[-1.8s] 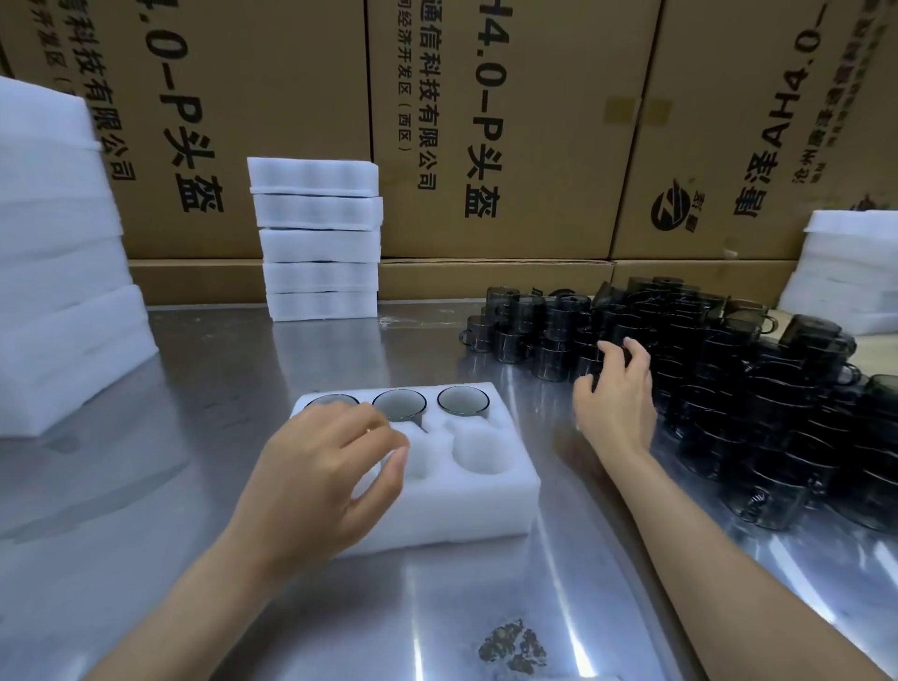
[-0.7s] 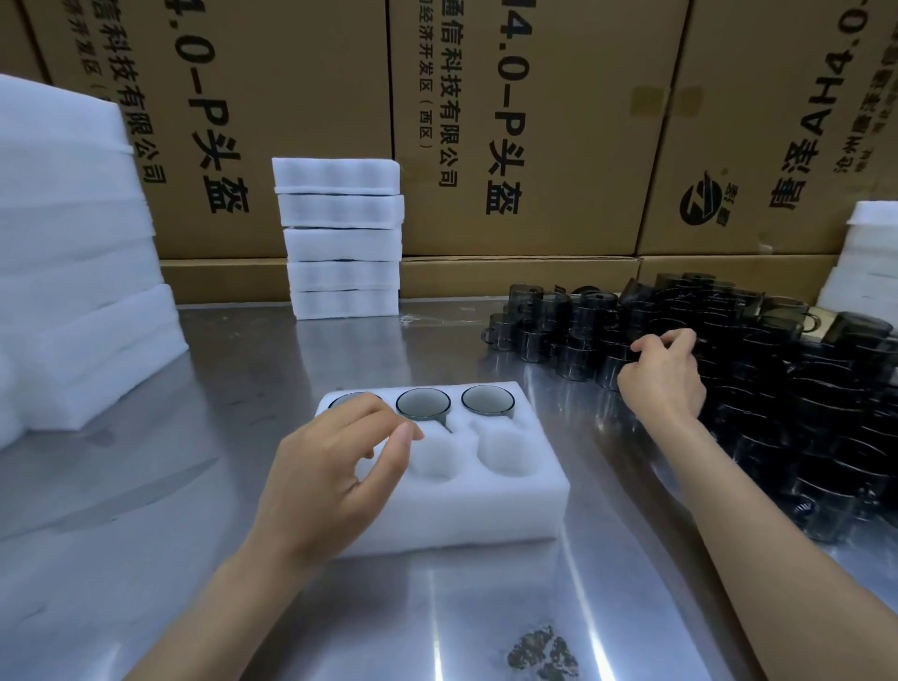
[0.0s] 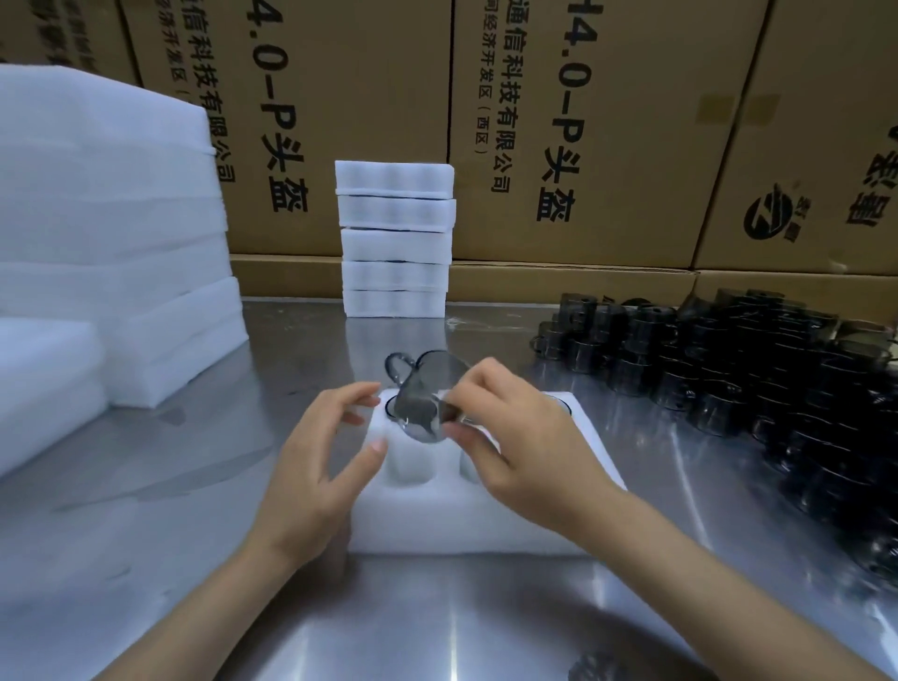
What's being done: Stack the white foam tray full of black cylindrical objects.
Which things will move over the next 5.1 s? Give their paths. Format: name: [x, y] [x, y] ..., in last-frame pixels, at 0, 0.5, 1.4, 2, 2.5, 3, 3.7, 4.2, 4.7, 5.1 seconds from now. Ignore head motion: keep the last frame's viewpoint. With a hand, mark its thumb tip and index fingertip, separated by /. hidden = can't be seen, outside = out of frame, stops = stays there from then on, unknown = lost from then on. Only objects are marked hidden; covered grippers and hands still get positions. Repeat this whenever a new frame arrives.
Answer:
smoky black glass cup: [428, 396] [400, 442] [404, 460] stops
smoky black glass cup: hidden hidden hidden hidden [652, 331] [648, 336] [534, 380] [490, 439] [489, 446] [487, 459]
left hand: [383, 433]/[388, 388] [426, 512]/[410, 393] [392, 508]/[406, 452] [398, 412]/[392, 382] [393, 422]/[394, 384] [395, 421]/[395, 384] [379, 401]/[395, 386] [382, 403]/[397, 384] [403, 422]/[415, 377] [455, 496]/[469, 454]
right hand: [447, 422]/[446, 415] [393, 468]/[400, 463] [400, 492]/[404, 417] [623, 379]/[628, 357] [627, 357]/[650, 321] [636, 350]/[640, 351] [527, 378]/[549, 405] [484, 457]/[471, 397] [477, 461]/[475, 379] [511, 461]/[472, 405]

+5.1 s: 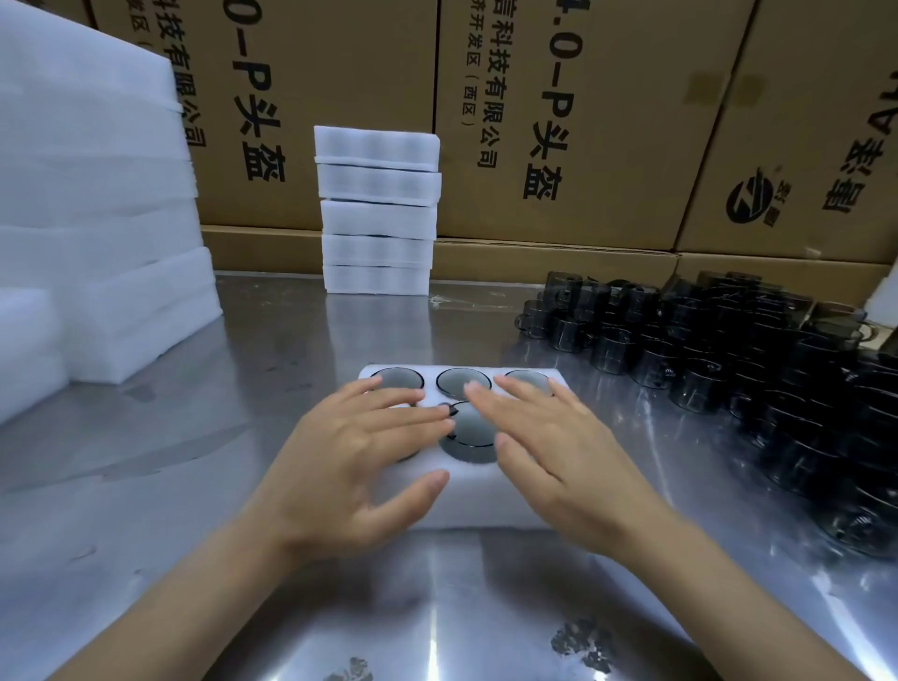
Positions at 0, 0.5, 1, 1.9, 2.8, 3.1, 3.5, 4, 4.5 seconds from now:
smoky black glass cup: hidden hidden [687, 388] [598, 382] [555, 407] [562, 413] [562, 419] [558, 429] [546, 435]
left hand: [441, 470]/[455, 429] [418, 426]/[441, 404] [398, 405]/[428, 418] [402, 407]/[427, 414] [420, 417]/[440, 417] [452, 448]/[463, 427] [499, 503]/[509, 434] [535, 512]/[536, 413] [540, 540]/[529, 460]
right hand: [498, 435]/[457, 379] [545, 363]/[522, 342] [666, 385]/[693, 350] [564, 388]/[595, 411] [531, 416]/[550, 366] [531, 420]/[545, 365] [531, 427]/[537, 372] [572, 412]/[533, 356] [548, 452]/[509, 394]

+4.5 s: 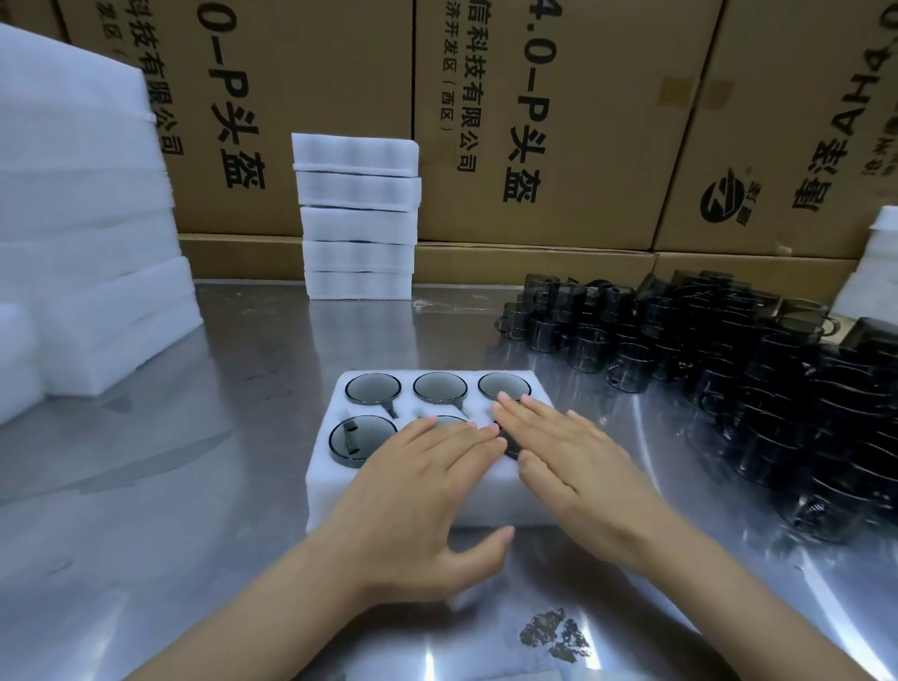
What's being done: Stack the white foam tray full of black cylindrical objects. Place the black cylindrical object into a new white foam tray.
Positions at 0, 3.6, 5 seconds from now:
white foam tray: [443, 449] hidden [346, 115]

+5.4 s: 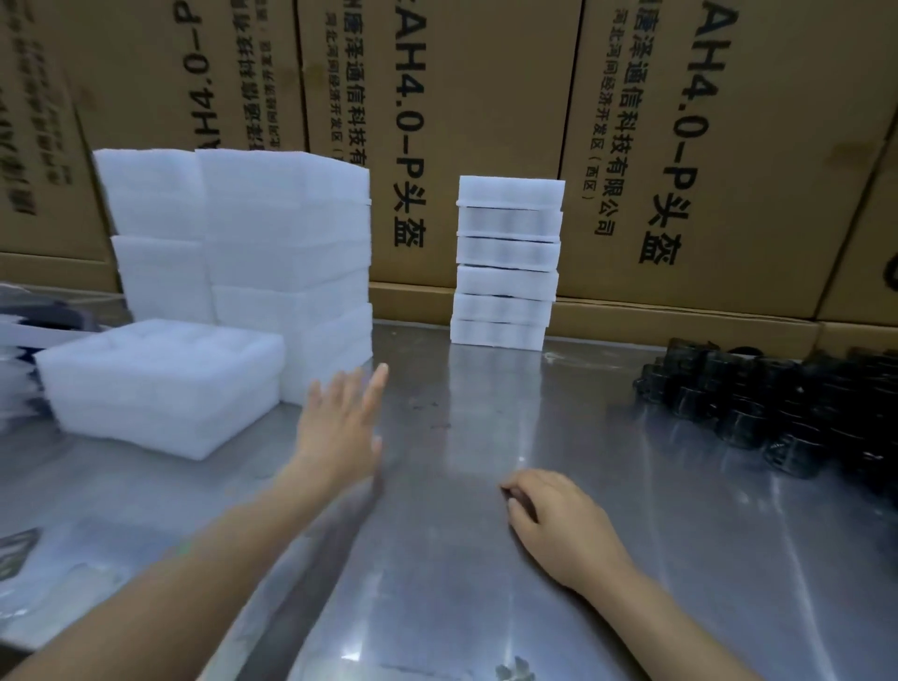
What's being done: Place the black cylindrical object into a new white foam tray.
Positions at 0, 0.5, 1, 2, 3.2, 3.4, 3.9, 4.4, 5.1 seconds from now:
white foam tray: [161, 365] [207, 371] [518, 451] [603, 508] [614, 517] stops
smoky black glass cup: [796, 451] [796, 451] [796, 451] [800, 458] [539, 439] [536, 438] [536, 440] [538, 449] [538, 449]
left hand: [385, 428]/[375, 356] [259, 412]/[280, 353] [604, 559]/[612, 453] [513, 457]/[491, 411] [512, 454]/[519, 419] [521, 447]/[519, 411] [507, 452]/[525, 414] [505, 444]/[524, 422] [520, 461]/[522, 419]
right hand: [509, 489]/[498, 475] [523, 498]/[506, 483] [631, 430]/[617, 452] [768, 442]/[814, 429] [514, 441]/[533, 395] [512, 440]/[532, 393] [565, 452]/[539, 404] [587, 423]/[572, 397] [732, 438]/[755, 413]

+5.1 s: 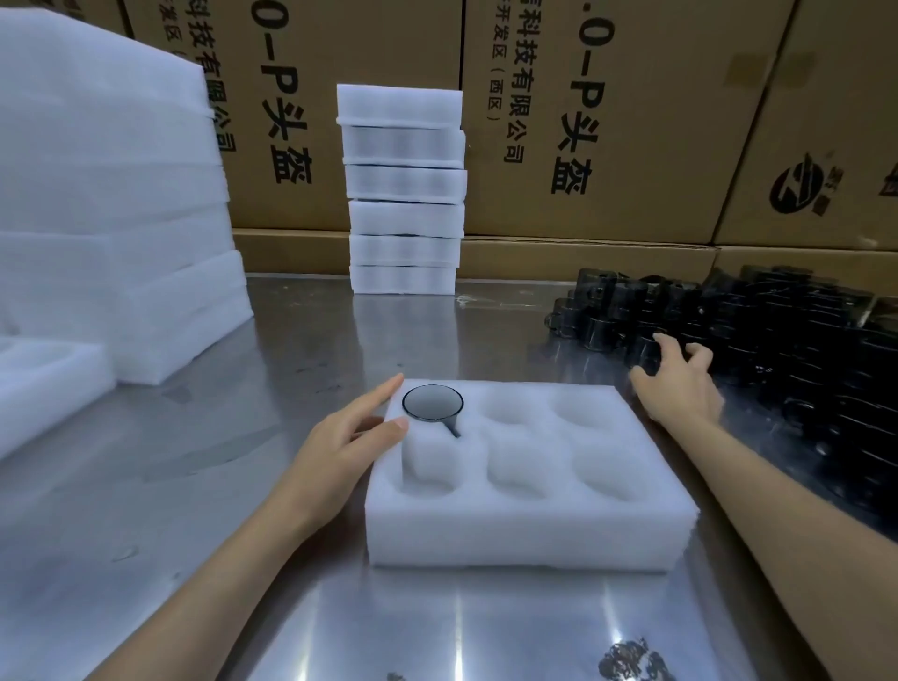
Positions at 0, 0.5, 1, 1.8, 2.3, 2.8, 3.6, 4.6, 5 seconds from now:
smoky black glass cup: [673, 371] [666, 396] [673, 391] [515, 395] [519, 394] [511, 408] stops
smoky black glass cup: hidden hidden hidden hidden hidden hidden [656, 303] [650, 309] [604, 362]
left hand: [403, 423]/[410, 371] [403, 422]/[410, 372] [402, 427]/[406, 378] [404, 425]/[411, 374] [464, 423]/[481, 344] [470, 441]/[510, 396] [427, 408]/[422, 368] [423, 403]/[427, 369] [412, 401]/[423, 368]
right hand: [639, 366]/[660, 338] [651, 362]/[678, 399] [646, 381]/[671, 341] [504, 403]/[488, 344] [562, 386]/[520, 317] [547, 419]/[506, 381] [636, 312]/[639, 285] [677, 265]/[641, 309] [639, 361]/[627, 383]

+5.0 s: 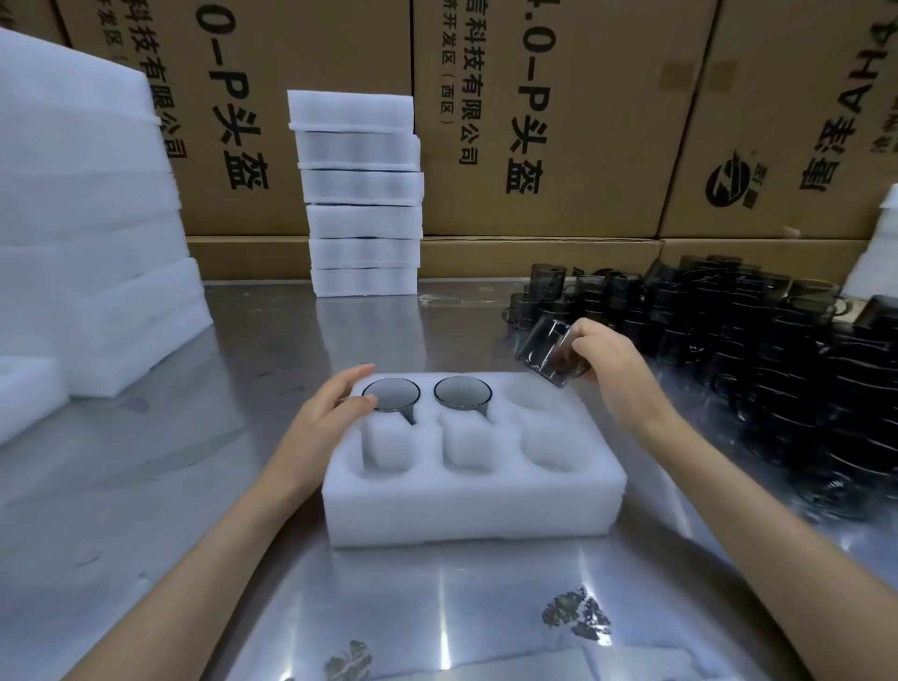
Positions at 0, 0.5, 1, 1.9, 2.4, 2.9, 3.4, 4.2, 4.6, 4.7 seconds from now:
smoky black glass cup: [553, 350] [529, 375] [529, 379] [534, 392] [529, 391] [529, 391] [529, 391] [529, 391] [529, 391] hidden
smoky black glass cup: hidden hidden hidden [553, 321] [553, 321] [553, 321] [553, 323] [572, 342] [446, 355] [422, 361]
left hand: [371, 394]/[381, 363] [374, 395]/[384, 362] [374, 396]/[383, 362] [509, 427]/[535, 381] [474, 373]/[486, 341] [371, 388]/[392, 383] [365, 387]/[375, 400] [367, 384]/[380, 381] [444, 410]/[438, 366] [445, 416]/[440, 360]
right hand: [576, 344]/[567, 366] [549, 376]/[513, 351] [528, 379]/[518, 331] [573, 381]/[526, 374] [594, 380]/[573, 364] [550, 351]/[557, 330] [550, 334]/[541, 349] [596, 335]/[598, 325] [479, 334]/[491, 334] [440, 362]/[452, 359]

